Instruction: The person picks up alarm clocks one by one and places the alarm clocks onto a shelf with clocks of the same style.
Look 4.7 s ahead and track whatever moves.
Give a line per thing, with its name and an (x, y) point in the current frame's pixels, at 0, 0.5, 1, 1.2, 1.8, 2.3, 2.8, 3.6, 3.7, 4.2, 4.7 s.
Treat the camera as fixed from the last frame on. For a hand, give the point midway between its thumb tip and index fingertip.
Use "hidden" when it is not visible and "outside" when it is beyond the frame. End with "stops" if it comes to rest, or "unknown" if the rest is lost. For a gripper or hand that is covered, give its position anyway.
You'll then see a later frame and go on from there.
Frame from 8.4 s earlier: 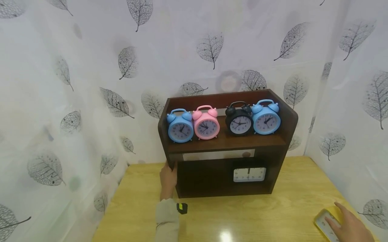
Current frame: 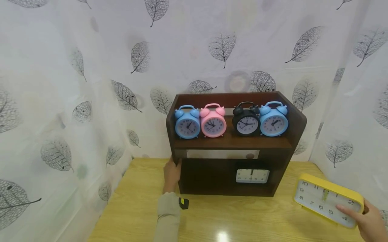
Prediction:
yellow rectangular alarm clock: hidden hidden (310, 175) (301, 170) (262, 165) (238, 168) (227, 170) (217, 171) (217, 170) (213, 169) (210, 168)

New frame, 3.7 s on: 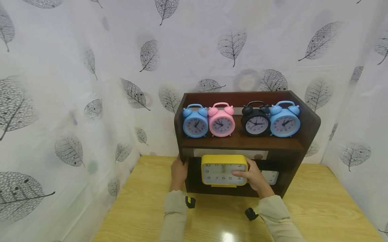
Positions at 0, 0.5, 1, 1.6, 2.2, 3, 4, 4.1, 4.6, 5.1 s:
yellow rectangular alarm clock: (224, 170) (220, 169) (217, 168) (216, 167) (214, 167) (212, 167) (211, 167) stops
right hand: (232, 168) (228, 165) (225, 164) (223, 165) (220, 163) (218, 164) (218, 164) (217, 164) (216, 165) (215, 166)

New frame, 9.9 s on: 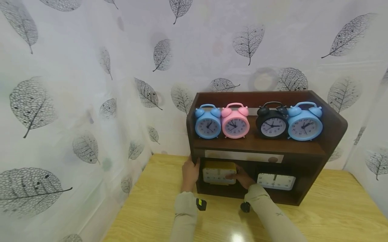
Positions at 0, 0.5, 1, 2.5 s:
right hand: (225, 173) (228, 172) (228, 173) (235, 166)

